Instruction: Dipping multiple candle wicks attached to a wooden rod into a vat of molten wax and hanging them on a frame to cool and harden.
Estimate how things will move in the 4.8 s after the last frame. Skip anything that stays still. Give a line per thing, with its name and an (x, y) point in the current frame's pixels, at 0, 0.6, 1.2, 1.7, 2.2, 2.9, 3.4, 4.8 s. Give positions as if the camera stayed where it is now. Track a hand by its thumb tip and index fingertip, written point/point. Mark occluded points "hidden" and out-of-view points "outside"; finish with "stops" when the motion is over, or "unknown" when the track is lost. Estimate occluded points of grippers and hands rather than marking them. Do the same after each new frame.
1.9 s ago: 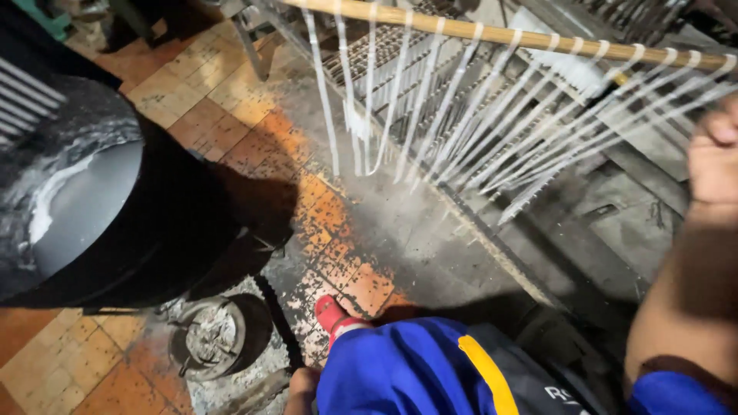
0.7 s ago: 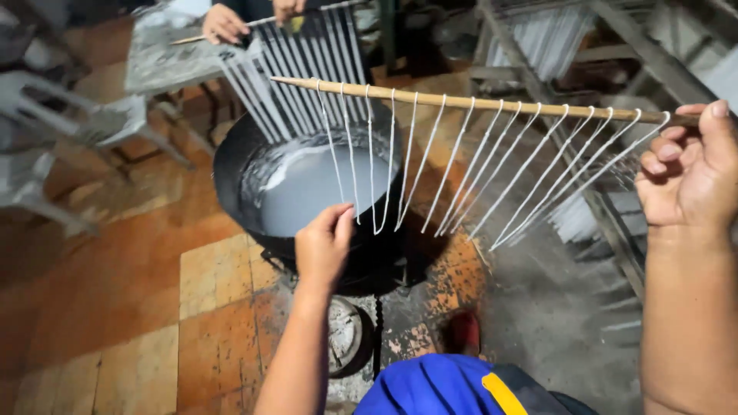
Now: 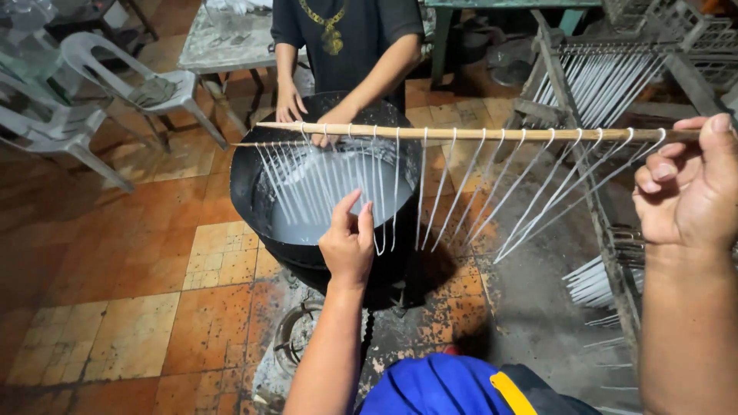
wooden rod with thin white wicks: (461, 135) (483, 111) (461, 116) (437, 126) (416, 134) (420, 147) (416, 157) (410, 161)
left hand: (367, 208)/(357, 196) (387, 244)/(387, 242) (380, 249)/(382, 244) (359, 272)/(366, 255) (353, 266)/(351, 255) (368, 206)/(359, 159) (370, 205)/(363, 154) (447, 196)/(464, 158)
right hand: (722, 118)/(687, 130) (707, 66)/(677, 84) (650, 70)/(626, 87) (620, 88)/(600, 102) (600, 100)/(582, 113) (592, 123)/(572, 133) (584, 138)/(568, 145) (572, 145)/(550, 148)

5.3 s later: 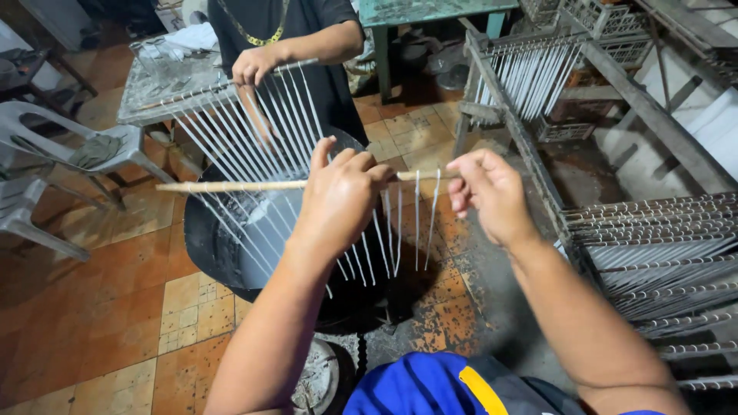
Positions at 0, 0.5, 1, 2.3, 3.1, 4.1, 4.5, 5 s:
wooden rod with thin white wicks: (323, 183) (301, 183) (291, 181) (303, 166) (296, 109) (387, 127) (397, 137) (326, 115)
left hand: (387, 187)/(388, 179) (382, 184)/(379, 160) (397, 173)/(393, 166) (392, 164)/(383, 154) (411, 265)/(397, 235) (321, 216)/(317, 224) (355, 158)/(347, 148) (281, 125)/(280, 128)
right hand: (465, 163)/(452, 167) (439, 174)/(440, 176) (432, 172)/(431, 173) (450, 158)/(447, 161) (449, 108)/(447, 120) (526, 93)/(520, 107) (522, 99)/(513, 109) (486, 69)/(487, 49)

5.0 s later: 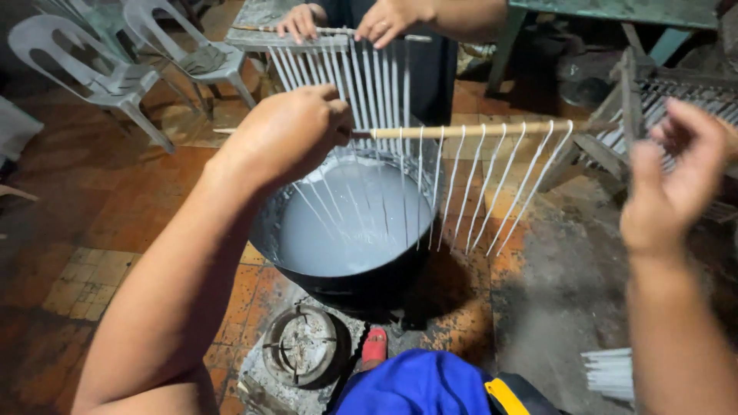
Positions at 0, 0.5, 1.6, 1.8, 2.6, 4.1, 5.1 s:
wooden rod with thin white wicks: (398, 134) (324, 82) (314, 143) (313, 145) (321, 171) (354, 215) (354, 214)
left hand: (342, 131)/(342, 131) (267, 90)/(250, 86) (281, 152)/(277, 146) (284, 151)/(279, 145) (288, 177)/(285, 171) (338, 217)/(337, 218) (341, 217)/(339, 217)
right hand: (637, 150)/(654, 123) (358, 286)/(351, 283) (451, 212)/(456, 208) (450, 215)/(457, 209) (449, 220)/(457, 213) (453, 227)/(460, 221) (456, 221)/(462, 211)

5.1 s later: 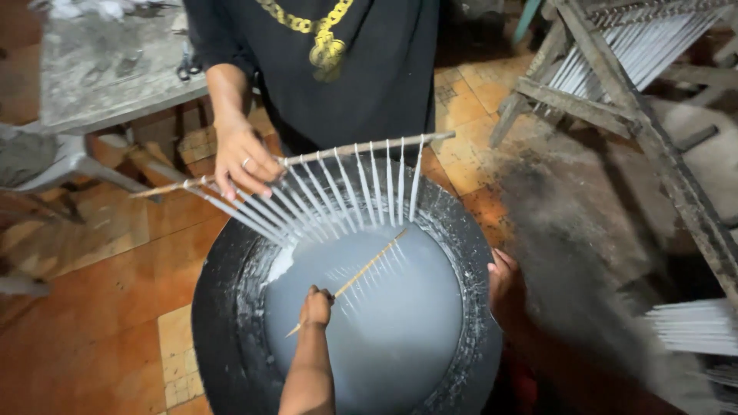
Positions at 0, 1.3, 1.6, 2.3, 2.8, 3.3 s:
wooden rod with thin white wicks: (347, 285) (341, 395) (337, 397) outside outside outside
left hand: (335, 299)/(331, 298) outside outside outside (468, 379)/(464, 375) outside
right hand: (490, 262)/(491, 247) (506, 298)/(475, 274) (511, 287)/(491, 277) (526, 307)/(502, 296) (535, 321)/(512, 306) (551, 302)/(519, 294)

